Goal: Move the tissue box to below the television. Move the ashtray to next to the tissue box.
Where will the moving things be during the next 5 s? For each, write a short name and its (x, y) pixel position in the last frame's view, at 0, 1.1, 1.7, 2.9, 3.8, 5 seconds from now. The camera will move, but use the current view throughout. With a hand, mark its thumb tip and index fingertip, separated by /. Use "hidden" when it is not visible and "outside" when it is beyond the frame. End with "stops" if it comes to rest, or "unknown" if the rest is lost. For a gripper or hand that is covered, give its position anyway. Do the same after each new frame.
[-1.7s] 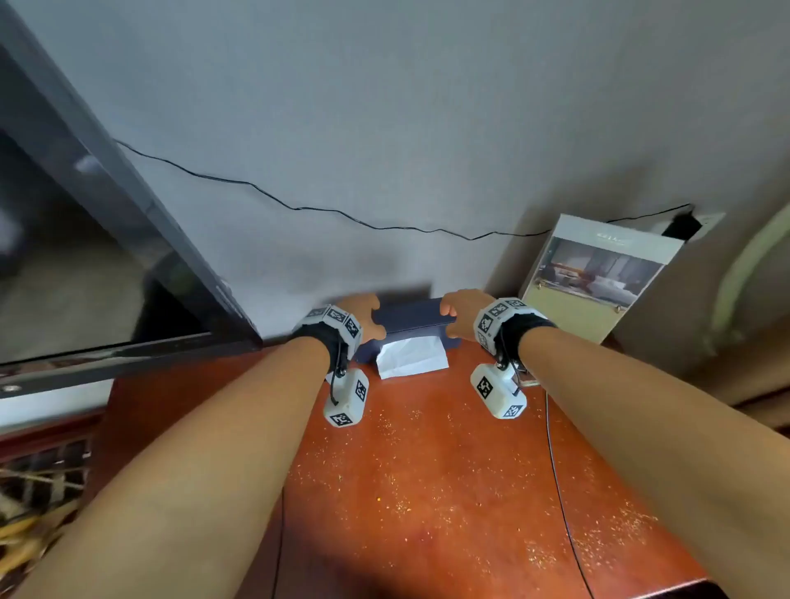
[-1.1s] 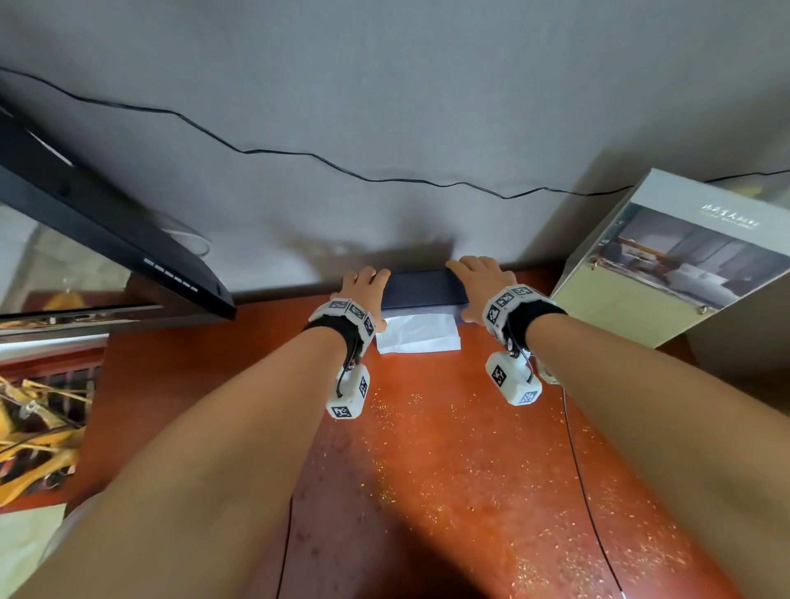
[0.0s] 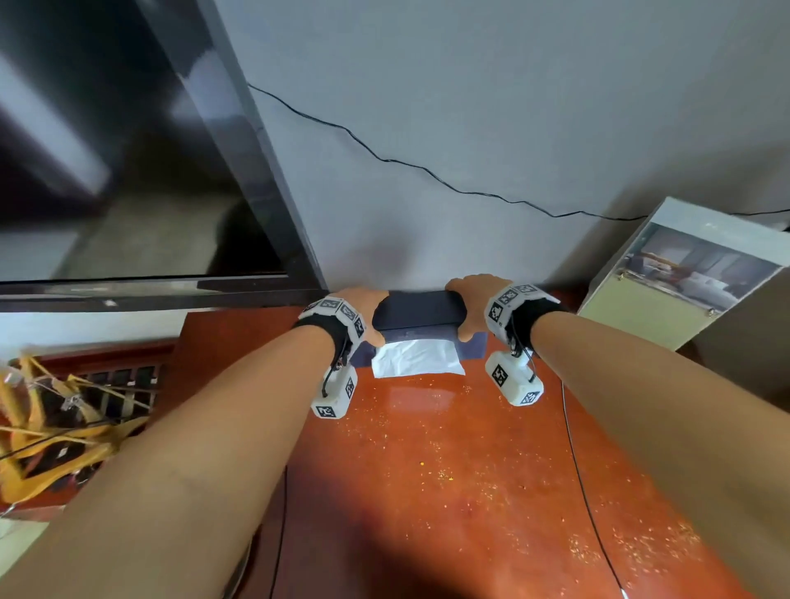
dark blue tissue box: (420, 321) (205, 359) (216, 355) (207, 355) stops
left hand: (379, 348)/(376, 311) (142, 392)/(153, 342) (148, 374)/(165, 333) (172, 371)/(182, 334) (481, 424)/(482, 364) (593, 362)/(582, 333)
right hand: (461, 339)/(452, 308) (223, 375)/(220, 340) (216, 367)/(221, 337) (250, 369)/(259, 323) (593, 468)/(596, 409) (661, 367)/(651, 350)

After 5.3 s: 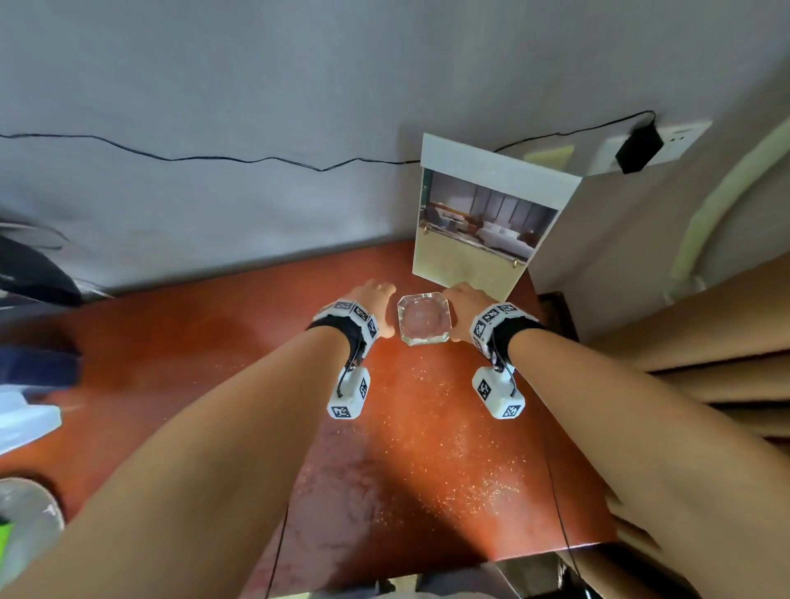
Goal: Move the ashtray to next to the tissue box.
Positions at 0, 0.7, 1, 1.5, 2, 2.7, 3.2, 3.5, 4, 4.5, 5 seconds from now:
clear glass ashtray: (423, 317) (424, 328) (421, 321) (365, 296) (183, 382) outside outside outside outside outside outside
left hand: (390, 334)/(391, 287) (409, 356)/(412, 300) (408, 353)/(406, 297) (351, 341)/(351, 265) (172, 450)/(164, 342) outside outside outside outside outside outside
right hand: (452, 338)/(444, 304) (443, 352)/(427, 296) (435, 347)/(424, 293) (385, 338)/(371, 272) (200, 442)/(193, 350) outside outside outside outside outside outside

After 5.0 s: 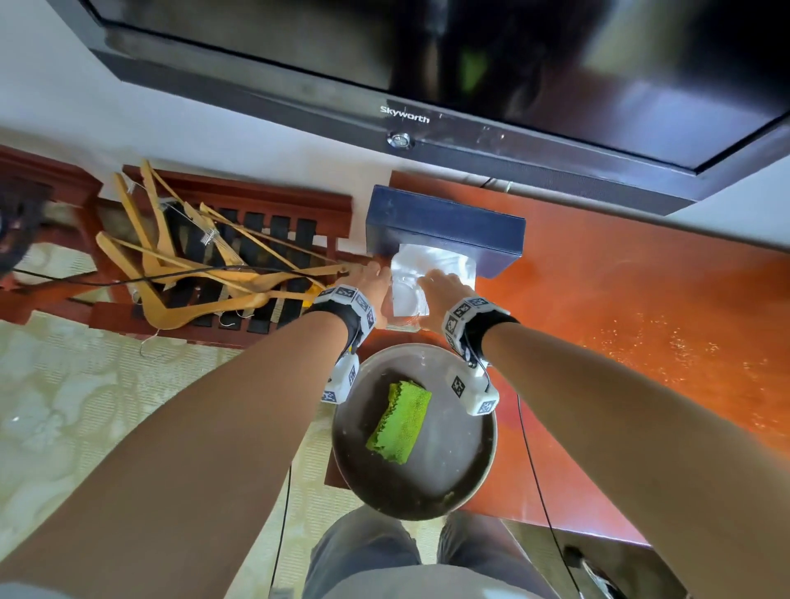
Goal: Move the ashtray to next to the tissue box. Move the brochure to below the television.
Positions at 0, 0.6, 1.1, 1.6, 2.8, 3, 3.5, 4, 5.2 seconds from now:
left hand: (379, 322)/(382, 276) (508, 315)/(496, 269) outside outside outside outside outside outside outside
right hand: (425, 323)/(423, 284) (568, 324)/(564, 282) outside outside outside outside outside outside outside

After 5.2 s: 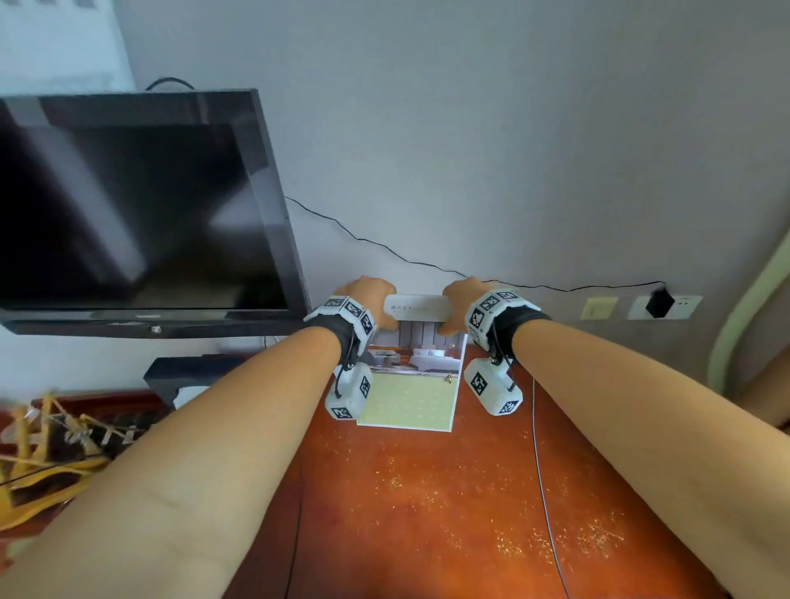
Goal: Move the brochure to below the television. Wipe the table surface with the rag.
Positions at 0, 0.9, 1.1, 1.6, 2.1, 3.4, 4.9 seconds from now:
standing brochure with room photo: (413, 362) (273, 353) (271, 353) (276, 361) (280, 358) (299, 361) (299, 361)
left hand: (395, 328)/(390, 315) (244, 323)/(238, 320) (240, 324)/(232, 320) (242, 331)/(236, 327) (244, 325)/(238, 323) (202, 337)/(203, 322) (133, 510)/(141, 498)
right hand: (443, 332)/(458, 312) (293, 324)/(295, 309) (285, 323)/(287, 310) (282, 331)/(289, 321) (281, 326)/(288, 317) (244, 332)/(250, 314) (166, 512)/(178, 496)

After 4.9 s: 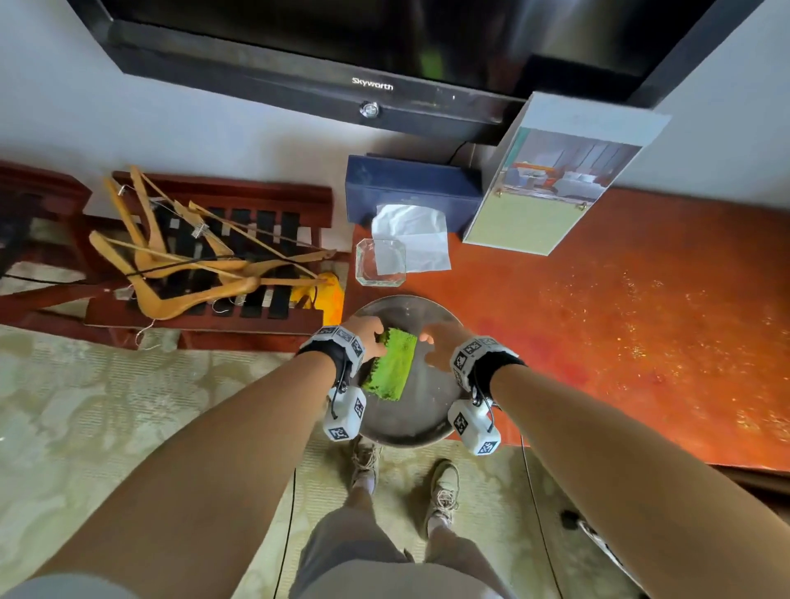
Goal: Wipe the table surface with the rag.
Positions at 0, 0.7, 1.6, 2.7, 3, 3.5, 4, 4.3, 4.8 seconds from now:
green rag: (391, 363) (403, 345) (627, 323) outside outside outside outside outside outside
left hand: (385, 348)/(375, 332) (400, 330)/(401, 330) (617, 287)/(608, 290) outside outside outside outside outside outside
right hand: (426, 356)/(420, 337) (386, 342)/(390, 325) (643, 311)/(632, 303) outside outside outside outside outside outside

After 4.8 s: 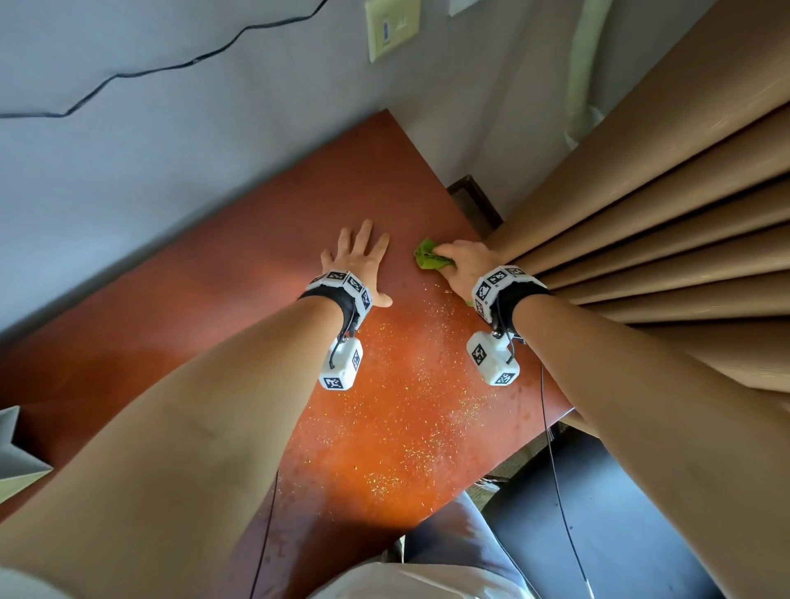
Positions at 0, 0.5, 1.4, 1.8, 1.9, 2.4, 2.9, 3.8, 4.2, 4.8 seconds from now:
green rag: (431, 257) (419, 322) (403, 276) (377, 319) (374, 319) (378, 264) (332, 340) (371, 311) (353, 351) (506, 286)
left hand: (389, 305)/(385, 236) (369, 293)/(363, 228) (360, 297)/(351, 235) (326, 301)/(324, 248) (313, 309)/(310, 253) (302, 327)/(287, 262) (304, 328)/(287, 261) (308, 322)/(288, 261) (304, 326)/(289, 268) (394, 325)/(396, 262)
right hand: (445, 264)/(431, 253) (419, 317)/(408, 317) (420, 284)/(403, 275) (399, 315)/(373, 314) (394, 312)/(375, 314) (394, 281)/(379, 264) (349, 331)/(328, 335) (394, 317)/(375, 312) (378, 351)/(365, 355) (504, 288)/(505, 276)

